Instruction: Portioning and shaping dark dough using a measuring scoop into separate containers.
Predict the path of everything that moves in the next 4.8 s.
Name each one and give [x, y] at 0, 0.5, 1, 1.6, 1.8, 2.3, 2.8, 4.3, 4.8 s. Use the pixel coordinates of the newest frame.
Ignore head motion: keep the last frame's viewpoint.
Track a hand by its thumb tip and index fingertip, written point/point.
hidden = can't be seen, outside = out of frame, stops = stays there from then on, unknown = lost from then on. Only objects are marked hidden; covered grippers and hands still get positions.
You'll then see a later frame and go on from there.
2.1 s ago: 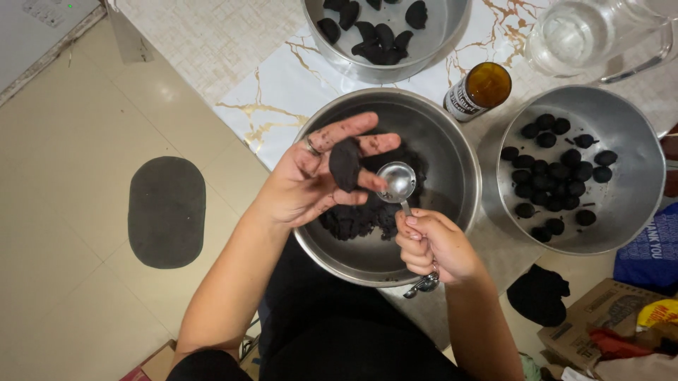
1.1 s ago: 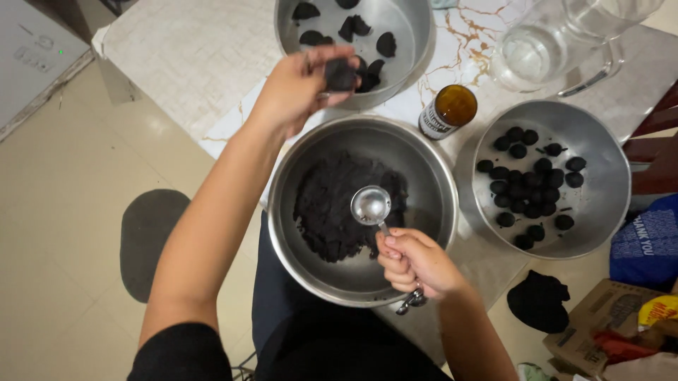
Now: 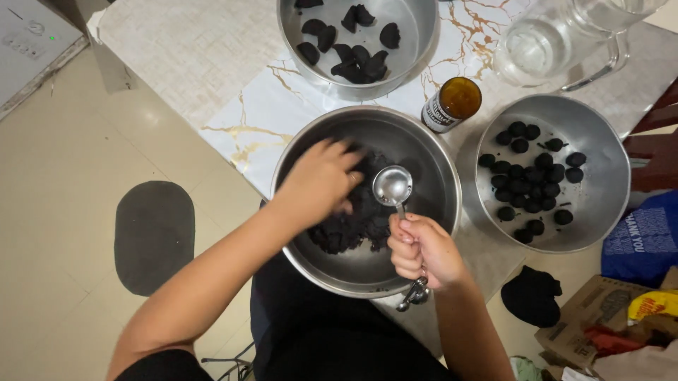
metal measuring spoon set: [399, 207] [397, 213] [392, 222] [383, 221] [370, 240] [381, 329] [343, 262] [390, 242] [369, 324]
molded dark dough piece: hidden hidden hidden hidden hidden hidden [318, 252] [378, 220] [379, 220]
left hand: [346, 211]/[357, 177] [319, 247]/[360, 176] [309, 251]/[360, 170] [324, 208]/[352, 185] [328, 215]/[328, 204] [301, 203]/[274, 168] [214, 185]/[243, 159] [301, 210]/[337, 137] [399, 224]/[391, 170]
right hand: [402, 223]/[413, 240] [402, 226]/[412, 245] [395, 234]/[405, 252] [388, 229]/[391, 242] [381, 249]/[383, 239] [358, 258]/[347, 250] [356, 261]/[350, 271] [401, 248]/[393, 250] [380, 258]/[377, 260]

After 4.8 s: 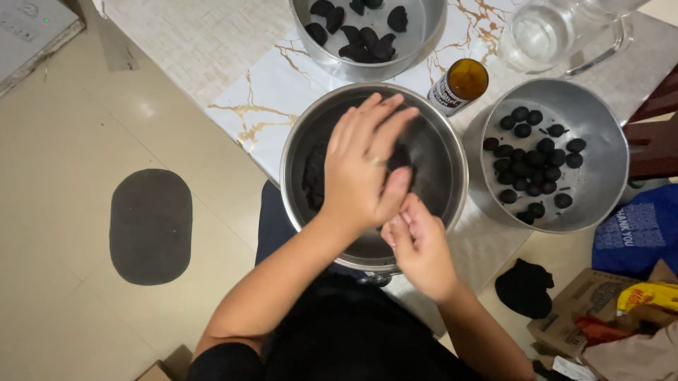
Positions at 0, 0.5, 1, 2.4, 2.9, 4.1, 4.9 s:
metal measuring spoon set: [379, 277] [383, 226] [400, 200] [427, 188] [396, 204] [423, 285] [424, 291]
molded dark dough piece: [388, 181] [388, 181] [389, 181] [420, 165] hidden hidden hidden
left hand: [415, 162]/[408, 113] [406, 148]/[390, 179] [348, 88]/[341, 100] [326, 100]/[356, 129] [410, 127]/[417, 140] [407, 138]/[390, 144] [422, 138]/[406, 146]
right hand: [390, 215]/[387, 217] [386, 222]/[380, 221] [404, 210]/[401, 224] [434, 194]/[430, 208] [399, 209]/[396, 228] [377, 214]/[376, 216] [376, 222]/[386, 214]

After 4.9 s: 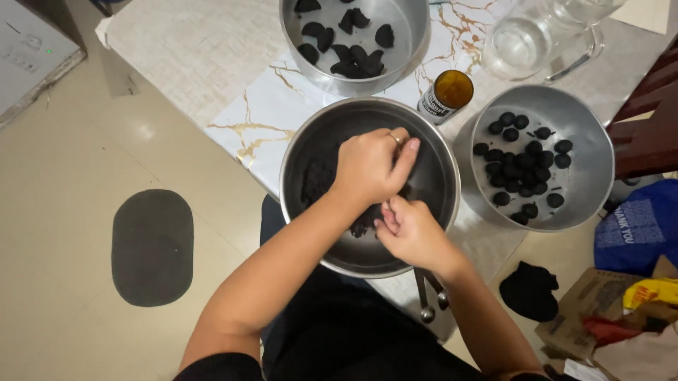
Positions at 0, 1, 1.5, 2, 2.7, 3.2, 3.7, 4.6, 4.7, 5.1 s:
metal measuring spoon set: [426, 291] [405, 189] [418, 285] [387, 202] [411, 192] [416, 190] [420, 178] [419, 183] [423, 181] [457, 175]
molded dark dough piece: hidden [398, 163] hidden hidden [405, 166] [411, 163] [416, 153] [414, 157] [419, 155] [460, 149]
left hand: [416, 142]/[401, 151] [363, 150]/[372, 139] [420, 148]/[411, 135] [396, 120]/[393, 114] [397, 151]/[375, 172] [365, 212]/[366, 169] [379, 245]/[358, 198] [380, 261]/[370, 208] [390, 239]/[393, 177] [385, 242]/[418, 205]
right hand: [377, 226]/[385, 217] [386, 220]/[410, 211] [375, 226]/[384, 220] [374, 226]/[388, 222] [396, 222]/[419, 216] [401, 214]/[422, 210] [406, 204]/[426, 201] [409, 203]/[426, 203] [411, 205]/[427, 204] [437, 199]/[453, 204]

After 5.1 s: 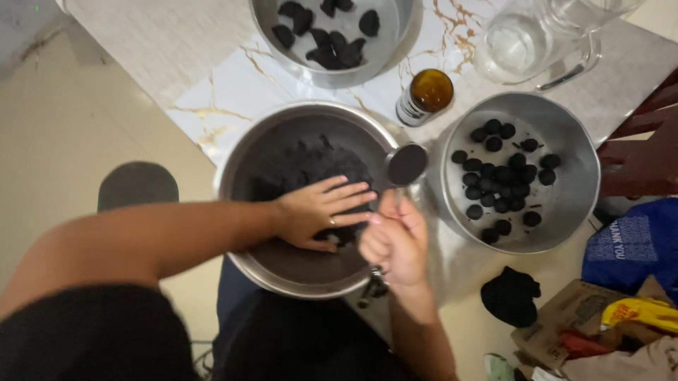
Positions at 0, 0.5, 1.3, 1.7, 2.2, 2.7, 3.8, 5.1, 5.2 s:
metal measuring spoon set: [399, 193] [393, 189] [360, 191] [359, 198] [330, 215] [306, 226] [347, 209] [333, 212] [331, 210]
molded dark dough piece: [406, 164] [397, 162] [360, 161] [359, 166] [320, 187] [297, 195] [342, 185] [325, 184] [324, 182]
left hand: [331, 251]/[370, 214] [349, 242]/[369, 210] [222, 124]/[284, 139] [228, 142]/[246, 149] [310, 219]/[319, 197] [313, 204]/[327, 231] [311, 255]/[286, 181] [300, 239]/[281, 196] [292, 218]/[288, 184]
right hand: [376, 217]/[392, 223] [373, 211]/[389, 217] [348, 208]/[360, 211] [350, 213]/[358, 214] [318, 240]/[335, 236] [290, 259]/[290, 231] [343, 253]/[363, 242] [320, 248]/[343, 238] [315, 246]/[338, 235]

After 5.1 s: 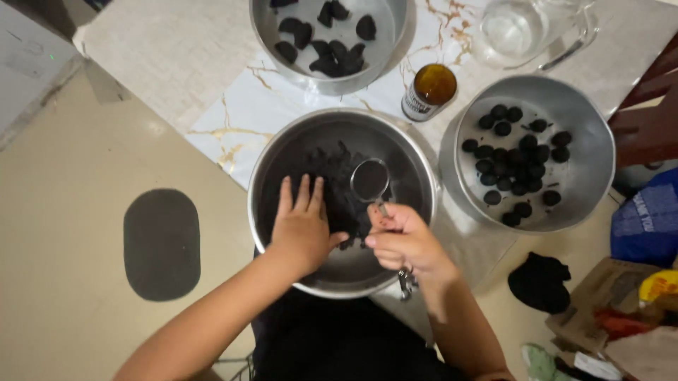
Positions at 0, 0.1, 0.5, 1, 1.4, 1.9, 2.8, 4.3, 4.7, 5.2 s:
metal measuring spoon set: [380, 206] [377, 204] [360, 220] [368, 213] [368, 215] [366, 215] [367, 214] [360, 220] [360, 222] [358, 226]
left hand: [343, 239]/[319, 198] [340, 216]/[330, 185] [365, 181]/[354, 139] [301, 258]/[345, 163] [312, 228]/[334, 180] [365, 198]/[368, 230] [368, 194]/[375, 210] [326, 77]/[313, 69] [323, 23]/[334, 2] [312, 37]/[316, 40]
right hand: [371, 242]/[393, 230] [365, 241]/[387, 228] [349, 249]/[370, 244] [356, 243]/[382, 234] [353, 244]/[377, 235] [352, 246]/[360, 237] [354, 253]/[374, 237] [356, 262]/[375, 245] stops

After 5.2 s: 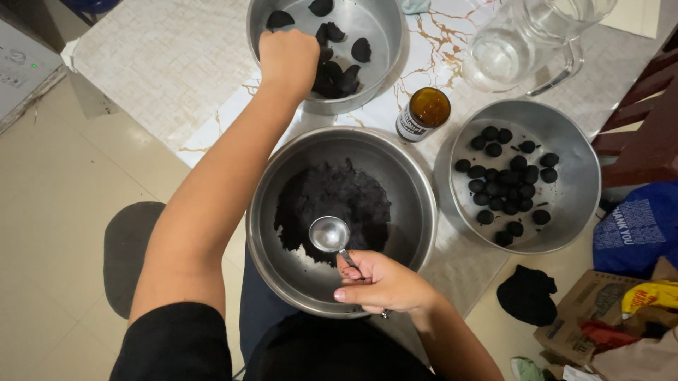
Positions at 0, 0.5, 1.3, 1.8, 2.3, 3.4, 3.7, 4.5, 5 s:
metal measuring spoon set: [344, 255] [343, 257] [352, 250] [350, 246] [368, 244] [331, 258] [336, 257] [350, 255] [356, 242]
scoopful of dark dough: hidden hidden hidden hidden hidden [293, 256] [303, 252] [333, 242] [344, 222]
left hand: [297, 60]/[301, 63] [297, 65]/[299, 66] [296, 118]/[302, 83] [327, 237]/[337, 181] [275, 233]/[274, 204] [252, 225]/[285, 220] [333, 243]/[333, 236] [304, 177]/[300, 191] [312, 237]/[316, 200]
right hand: [341, 297]/[358, 278] [339, 298]/[357, 281] [341, 294]/[361, 277] [346, 279]/[362, 273] [384, 255]/[379, 248] [342, 261]/[340, 268] [346, 269]/[344, 270] [345, 268]/[356, 285] [361, 246]/[363, 264]

